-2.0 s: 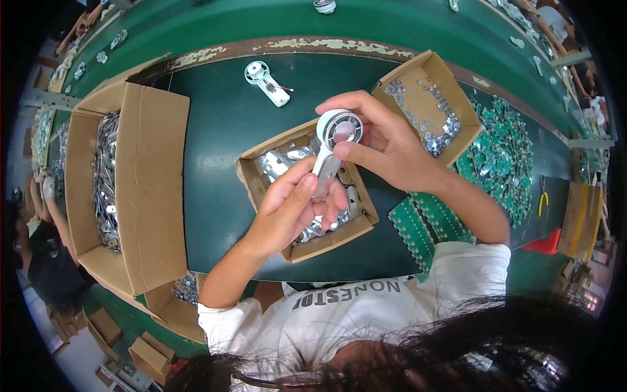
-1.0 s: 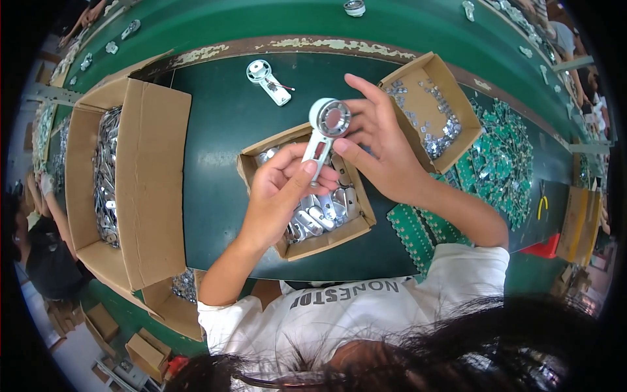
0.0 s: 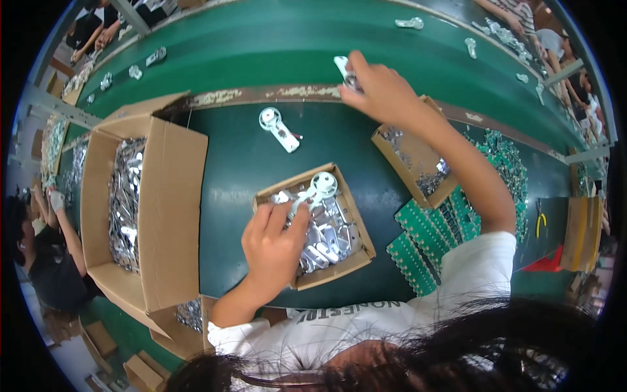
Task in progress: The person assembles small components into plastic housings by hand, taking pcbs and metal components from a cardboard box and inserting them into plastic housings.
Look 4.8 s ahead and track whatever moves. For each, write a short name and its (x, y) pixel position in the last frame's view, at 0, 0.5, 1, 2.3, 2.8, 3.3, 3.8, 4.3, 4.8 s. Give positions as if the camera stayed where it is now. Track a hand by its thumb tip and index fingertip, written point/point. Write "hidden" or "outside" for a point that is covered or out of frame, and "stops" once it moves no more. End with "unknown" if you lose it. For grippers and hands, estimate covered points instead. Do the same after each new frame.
white plastic fan housing: (312, 194) (227, 233) (247, 238) stops
white fan housing with chrome ring: (348, 74) (360, 152) stops
silver oblong cover plate: hidden hidden hidden (308, 211) (297, 201) (318, 218) (319, 230) (317, 225) (318, 225)
left hand: (298, 222)/(304, 205) (234, 253)/(229, 250) (280, 243)/(277, 238) (302, 221)/(303, 214) (298, 212)/(292, 204) (314, 228)/(316, 223) (325, 242)/(331, 225) (320, 232)/(324, 228) (320, 232)/(327, 223)
right hand: (349, 95)/(355, 74) (362, 228)/(354, 224) (338, 231)/(329, 228) (349, 253)/(345, 247) (351, 247)/(349, 242) (344, 238)/(332, 229) (335, 230)/(330, 224) stops

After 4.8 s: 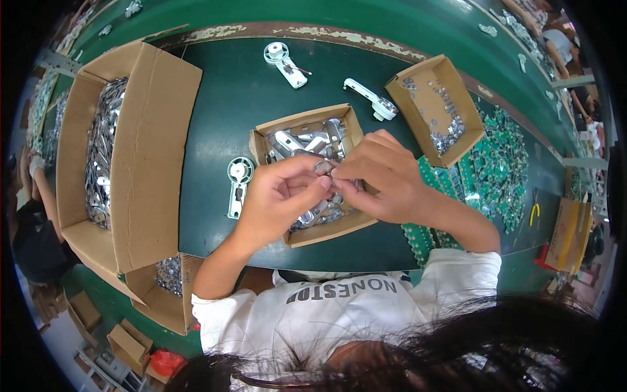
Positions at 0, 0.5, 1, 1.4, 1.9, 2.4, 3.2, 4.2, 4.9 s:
white plastic fan housing: hidden hidden hidden hidden hidden hidden outside (339, 155) (333, 153)
right hand: (341, 181)/(342, 175) (340, 176)/(339, 169) (340, 189)/(342, 177) (338, 186)/(349, 180) (341, 183)/(348, 183) (351, 168)/(356, 166) outside (319, 137)/(321, 125) (310, 139)/(320, 121)

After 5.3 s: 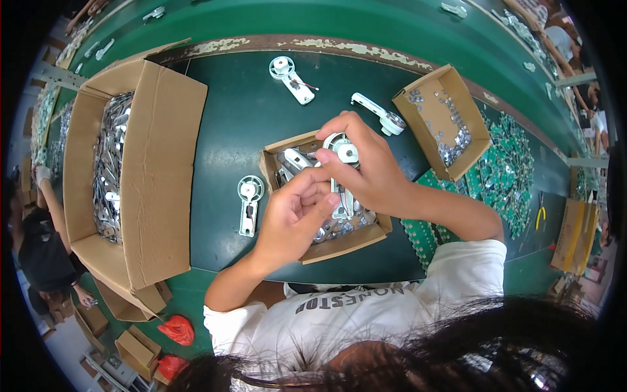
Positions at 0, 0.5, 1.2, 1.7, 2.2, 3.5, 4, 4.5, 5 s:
white plastic fan housing: (342, 174) (348, 178) (370, 18) (449, 8) stops
silver oblong cover plate: hidden hidden hidden (313, 177) (315, 172) (352, 190) (353, 194) (340, 206) (348, 210)
left hand: (337, 200)/(339, 178) (337, 198)/(332, 177) (342, 200)/(322, 152) (347, 218)/(345, 193) (341, 208)/(340, 190) (349, 207)/(349, 200) (349, 207)/(348, 205) (342, 210)/(340, 212) (351, 214)/(350, 214)
right hand: (318, 158)/(326, 139) (320, 160)/(323, 141) (362, 21)/(358, 11) (436, 66)/(439, 58) (435, 131)/(436, 128) (363, 206)/(365, 195) (361, 208)/(364, 201) (396, 12)/(397, 9) outside

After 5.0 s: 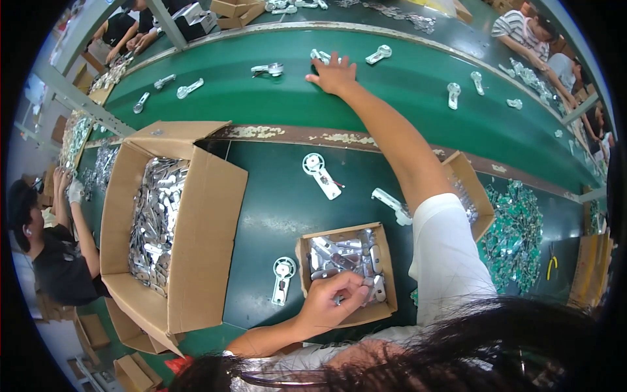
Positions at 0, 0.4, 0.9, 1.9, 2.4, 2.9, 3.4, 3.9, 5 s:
white fan housing with chrome ring: (321, 58) (362, 183) (349, 195) stops
white plastic fan housing: (333, 61) (357, 122) (396, 280) (369, 271) (367, 274) (385, 111) hidden hidden hidden
silver oblong cover plate: (361, 285) (371, 284) (362, 272) hidden hidden hidden hidden hidden hidden
left hand: (363, 289)/(362, 289) (370, 293)/(365, 287) (359, 279)/(362, 276) (361, 282)/(367, 277) (360, 281)/(363, 269) (350, 280)/(356, 270) (346, 287)/(347, 280) (347, 292)/(350, 283) (337, 279)/(345, 271)
right hand: (307, 78)/(309, 61) (380, 200)/(366, 169) (395, 271)/(387, 258) (351, 258)/(355, 247) (349, 257)/(353, 250) (372, 91)/(372, 88) (379, 253)/(374, 246) (375, 263)/(373, 259) (373, 274)/(369, 272)

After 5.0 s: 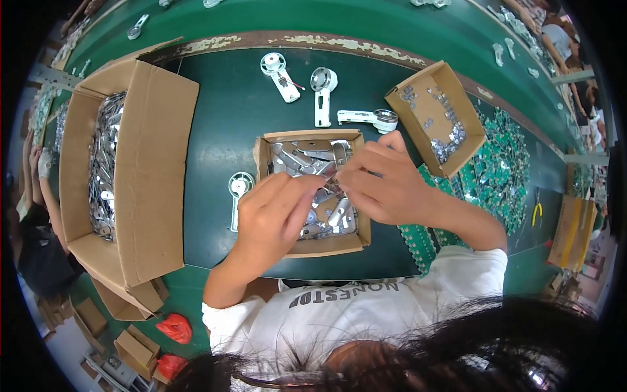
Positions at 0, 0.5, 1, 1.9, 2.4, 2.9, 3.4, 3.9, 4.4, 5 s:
white plastic fan housing: hidden hidden hidden hidden outside outside (335, 175) (334, 169) (334, 179) (336, 171)
silver oblong cover plate: (327, 179) (332, 183) (331, 182) (327, 197) (330, 192) (334, 188) hidden hidden hidden hidden
left hand: (309, 196)/(318, 185) (330, 199)/(327, 180) (330, 199)/(329, 178) (326, 200)/(322, 191) (331, 197)/(326, 189) (330, 198)/(326, 189) (322, 189)/(323, 173) (330, 196)/(330, 171) (333, 204)/(331, 177) (325, 196)/(293, 163)
right hand: (353, 191)/(348, 188) (359, 196)/(350, 189) (344, 200)/(344, 193) (380, 105)/(380, 91) (367, 87)/(359, 62) (270, 2)/outside (314, 172)/(312, 145) (313, 164)/(314, 143) (313, 175)/(311, 156) (328, 175)/(321, 148)

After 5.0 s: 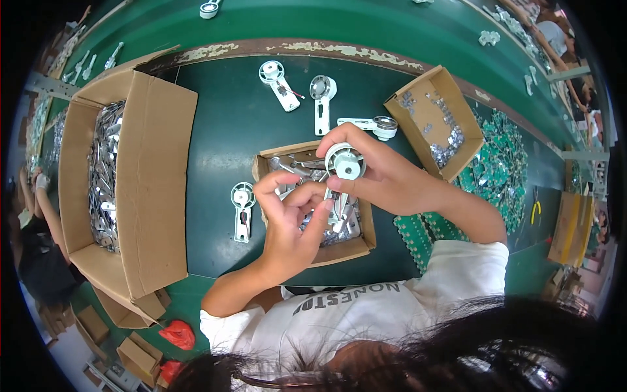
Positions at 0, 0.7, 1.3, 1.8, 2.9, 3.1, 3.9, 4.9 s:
white plastic fan housing: (342, 181) (344, 153) hidden hidden hidden hidden hidden hidden
silver oblong cover plate: hidden hidden hidden (318, 175) (331, 193) (323, 192) (331, 185) (324, 193)
left hand: (329, 204)/(297, 172) (342, 222)/(345, 198) (320, 218)/(320, 211) (313, 188)/(308, 184) (331, 206)/(329, 203) (321, 197)/(321, 196) (323, 196)/(322, 172) (320, 197)/(317, 192)
right hand: (333, 184)/(325, 156) (329, 139)/(322, 121) outside (348, 223)/(343, 217) (347, 207)/(351, 202) (338, 203)/(339, 193) (348, 189)/(342, 179) (351, 175)/(347, 168)

